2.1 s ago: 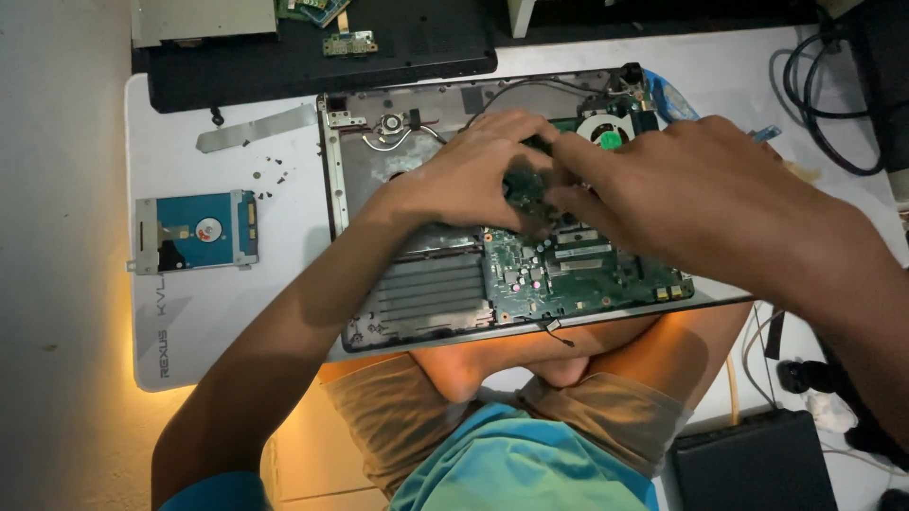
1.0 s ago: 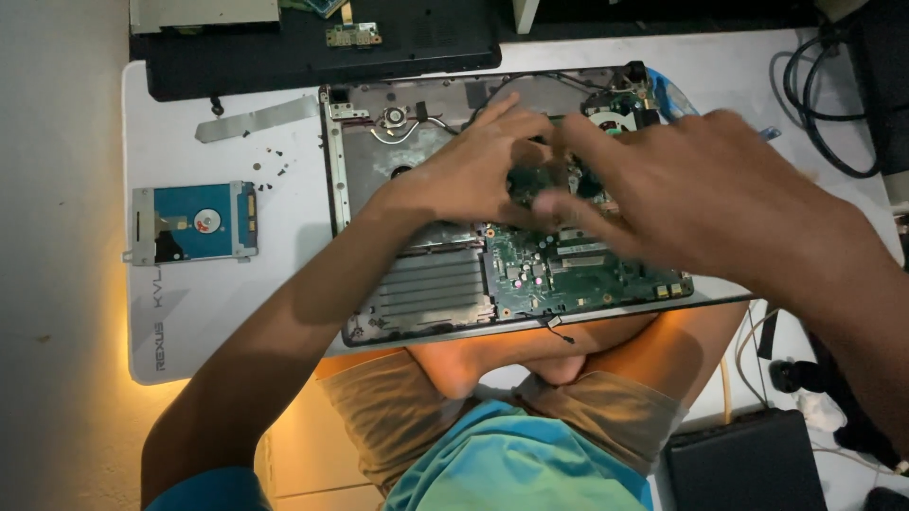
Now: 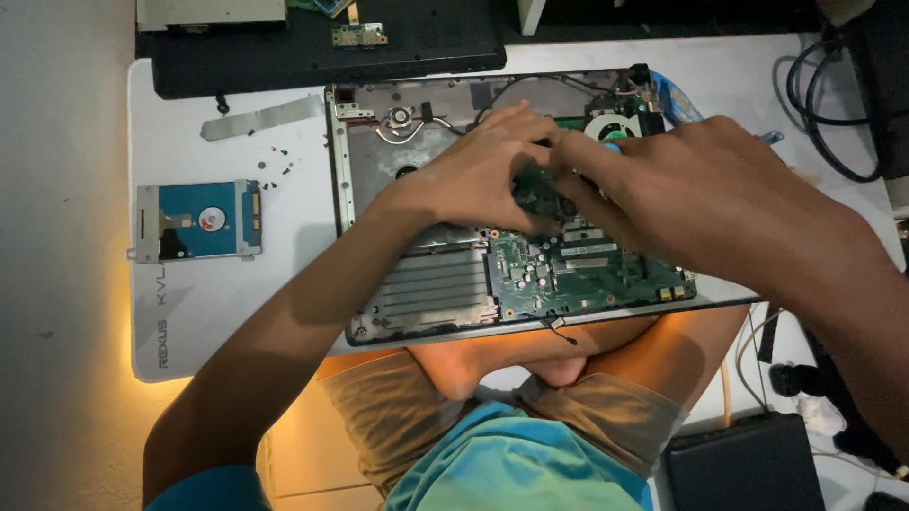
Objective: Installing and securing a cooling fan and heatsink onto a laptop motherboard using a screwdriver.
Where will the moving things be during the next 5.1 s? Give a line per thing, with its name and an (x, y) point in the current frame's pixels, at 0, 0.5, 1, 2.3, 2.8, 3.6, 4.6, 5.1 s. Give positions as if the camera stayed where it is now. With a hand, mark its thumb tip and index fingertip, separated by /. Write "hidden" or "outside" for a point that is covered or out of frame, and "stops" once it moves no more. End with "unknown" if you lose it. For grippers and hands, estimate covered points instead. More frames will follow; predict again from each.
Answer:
blue-handled screwdriver: (594, 173) (594, 195) (599, 195) (674, 181) (658, 195) (680, 174) (673, 177) hidden
cooling fan with copper heatsink: (609, 139) (603, 141) (610, 143) (613, 160) stops
left hand: (549, 235)/(558, 186) (547, 230)/(534, 191) (547, 234)/(554, 186) (551, 230)/(555, 198) (548, 231)/(547, 194) (551, 230)/(552, 210) stops
right hand: (583, 193)/(581, 157) (619, 215)/(595, 162) (599, 209)/(582, 168) (670, 198)/(654, 167) (679, 216)/(648, 200) (668, 184)/(673, 161) (658, 178)/(686, 162) (650, 188)/(663, 172)

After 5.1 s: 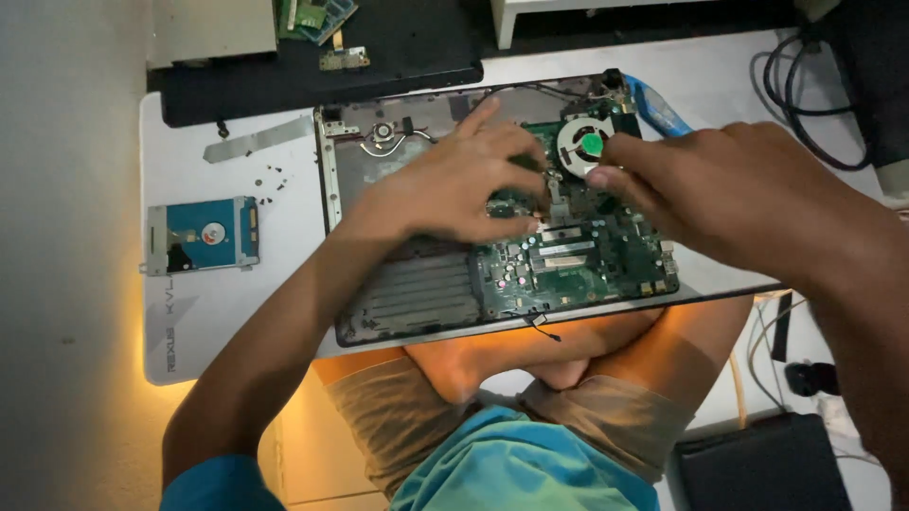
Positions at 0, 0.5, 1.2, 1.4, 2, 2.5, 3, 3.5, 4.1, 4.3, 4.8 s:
blue-handled screwdriver: hidden hidden hidden hidden (846, 55) (717, 73) (604, 123) (673, 71) (663, 89) (656, 94) (650, 101)
cooling fan with copper heatsink: (582, 159) (582, 137) (579, 126) (580, 127) (605, 134) (597, 102) (571, 106) (587, 143) (602, 159) stops
left hand: (527, 226)/(531, 208) (572, 216)/(548, 185) (549, 209)/(532, 195) (547, 196)/(540, 187) (588, 169)/(563, 162) (562, 114)/(556, 127) (523, 125)/(522, 134) (566, 193)/(553, 178) (581, 205)/(575, 188) (584, 203)/(579, 184) (586, 204)/(586, 185)
right hand: (615, 183)/(631, 168) (587, 212)/(583, 152) (605, 191)/(618, 169) (604, 212)/(600, 177) (805, 57)/(853, 35) (683, 76)/(689, 74) (610, 139)/(609, 110) (648, 79)/(656, 60) (644, 94)/(650, 76) (635, 99)/(644, 80) (628, 111)/(638, 89)

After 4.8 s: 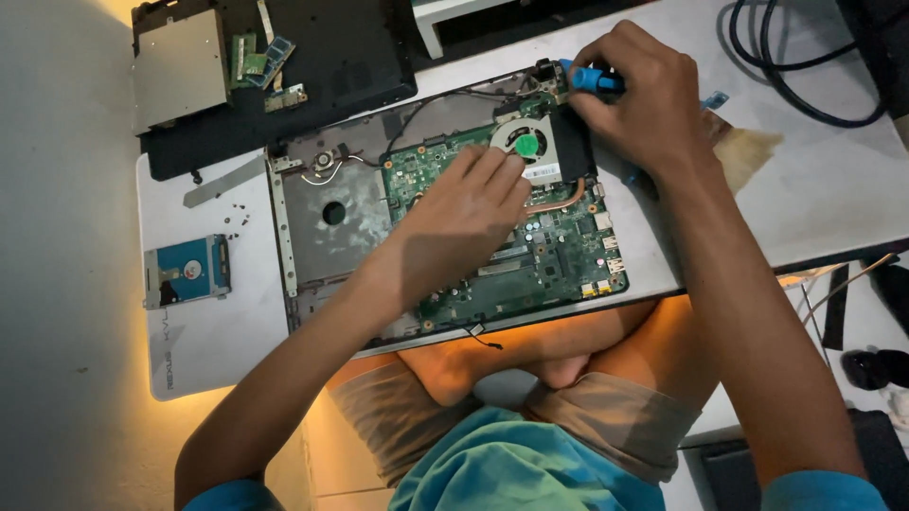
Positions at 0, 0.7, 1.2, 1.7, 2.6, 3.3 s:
blue-handled screwdriver: (599, 81) (599, 86) (601, 85) (603, 88) (563, 140) (550, 156)
cooling fan with copper heatsink: (537, 158) (533, 154) (536, 154) (533, 161) (510, 165) (500, 166)
left hand: (520, 205)/(515, 185) (523, 202)/(519, 185) (525, 210)/(514, 190) (510, 228)/(507, 191) (468, 179)/(469, 182) (455, 241)/(444, 217)
right hand: (580, 95)/(581, 71) (580, 97)/(581, 75) (580, 96)/(582, 75) (580, 99)/(583, 79) (539, 138)/(538, 124) (535, 140)/(533, 125)

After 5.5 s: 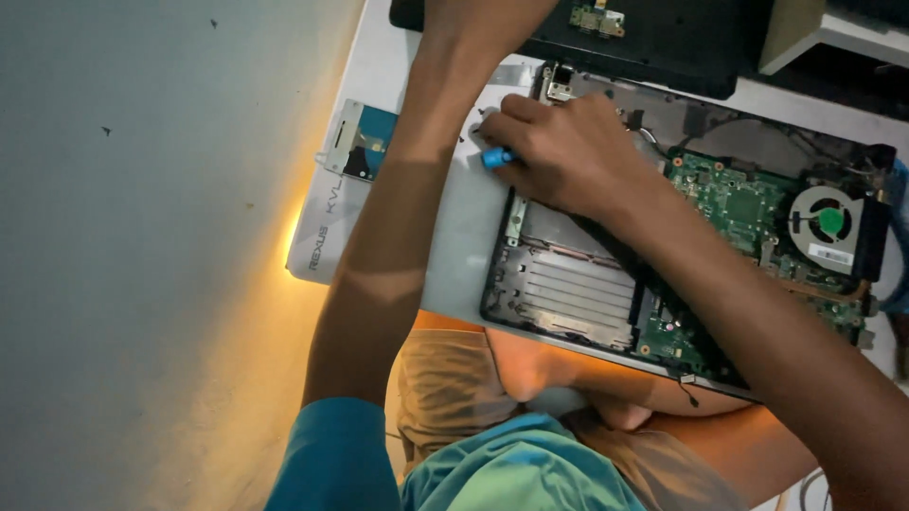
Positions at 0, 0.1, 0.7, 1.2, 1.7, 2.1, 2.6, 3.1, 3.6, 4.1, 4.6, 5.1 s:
blue-handled screwdriver: (498, 158) (516, 153) outside (860, 329) outside (906, 286) (896, 290) (877, 285) outside outside stops
cooling fan with copper heatsink: (824, 238) (824, 238) (824, 238) (839, 280) (849, 272) (845, 272) (836, 276) (835, 280) (846, 276) (835, 267) stops
right hand: (505, 167)/(498, 136) (525, 158)/(506, 118) (897, 309)/outside (807, 338)/(833, 298) (839, 316)/(897, 248) (823, 325)/(874, 226) (818, 330)/(853, 242) (813, 333)/(850, 246) outside outside/(908, 266) (903, 266)/(900, 269) (878, 290)/outside

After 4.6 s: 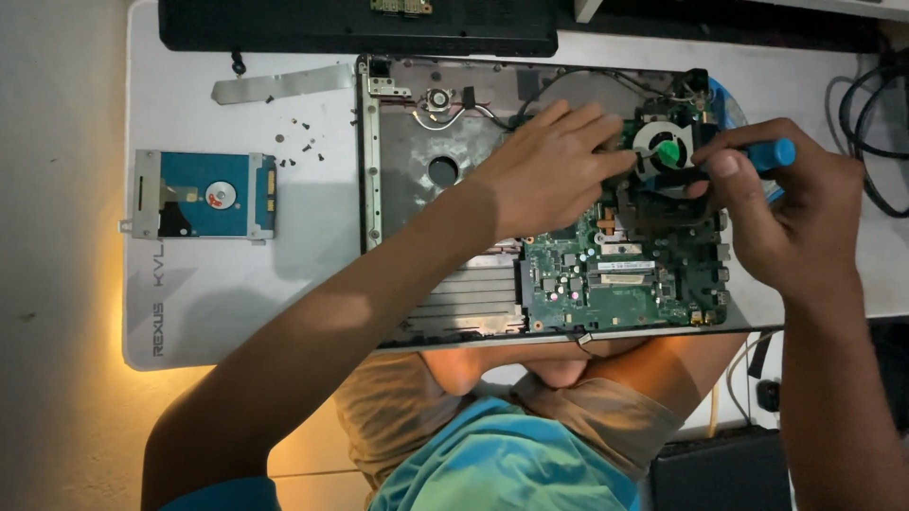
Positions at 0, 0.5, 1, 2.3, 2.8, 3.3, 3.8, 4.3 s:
blue-handled screwdriver: (731, 162) (736, 159) (703, 162) (746, 147) (724, 149) (709, 152) (688, 165) (682, 160)
cooling fan with copper heatsink: (662, 168) (664, 166) (661, 154) (666, 164) (671, 164) (664, 170) (665, 171) (667, 187)
left hand: (589, 180)/(618, 161) (588, 179)/(619, 163) (591, 195)/(597, 175) (596, 172)/(621, 132) (596, 195)/(607, 173) (596, 201)/(603, 185) (587, 202)/(597, 188) (589, 201)/(611, 190)
right hand: (712, 155)/(711, 157) (700, 181)/(726, 147) (665, 156)/(736, 146) (703, 142)/(741, 150) (683, 149)/(749, 120) (693, 152)/(728, 124) (671, 183)/(708, 121) (676, 147)/(725, 110)

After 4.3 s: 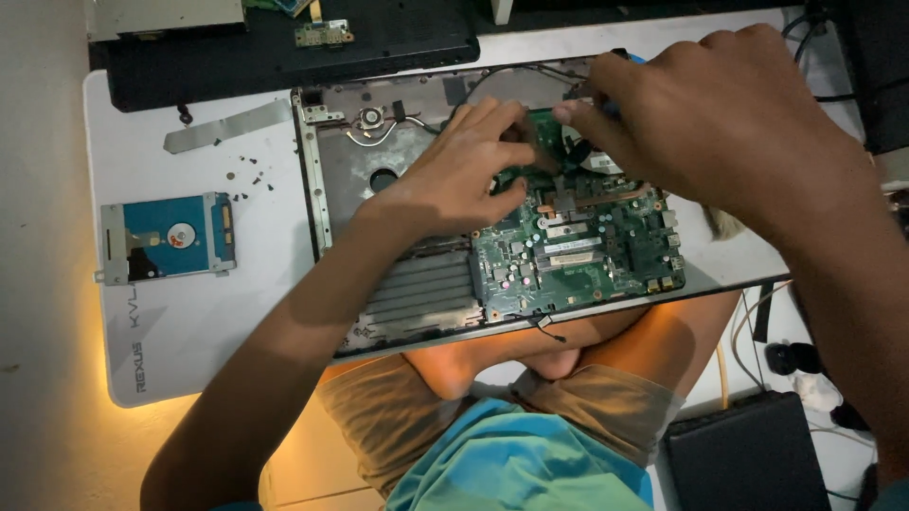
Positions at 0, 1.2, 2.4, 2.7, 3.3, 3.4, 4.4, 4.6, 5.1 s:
blue-handled screwdriver: (594, 131) (598, 137) (614, 184) (609, 192) (576, 186) (585, 205) (588, 197) (578, 193) (578, 200)
cooling fan with copper heatsink: (594, 159) (587, 160) (590, 142) (586, 138) (595, 128) (602, 122) (610, 130) (594, 126) (588, 134)
left hand: (519, 186)/(538, 172) (519, 185)/(538, 171) (526, 219)/(534, 166) (524, 219)/(528, 171) (524, 220)/(529, 178) (527, 222)/(542, 169) (542, 236)/(528, 206) (535, 225)/(534, 207) (523, 217)/(533, 193)
right hand: (582, 119)/(621, 76) (585, 131)/(629, 99) (610, 201)/(609, 182) (627, 210)/(605, 189) (559, 196)/(588, 160) (569, 217)/(564, 150) (597, 216)/(589, 168) (589, 214)/(580, 168) (570, 195)/(608, 162)

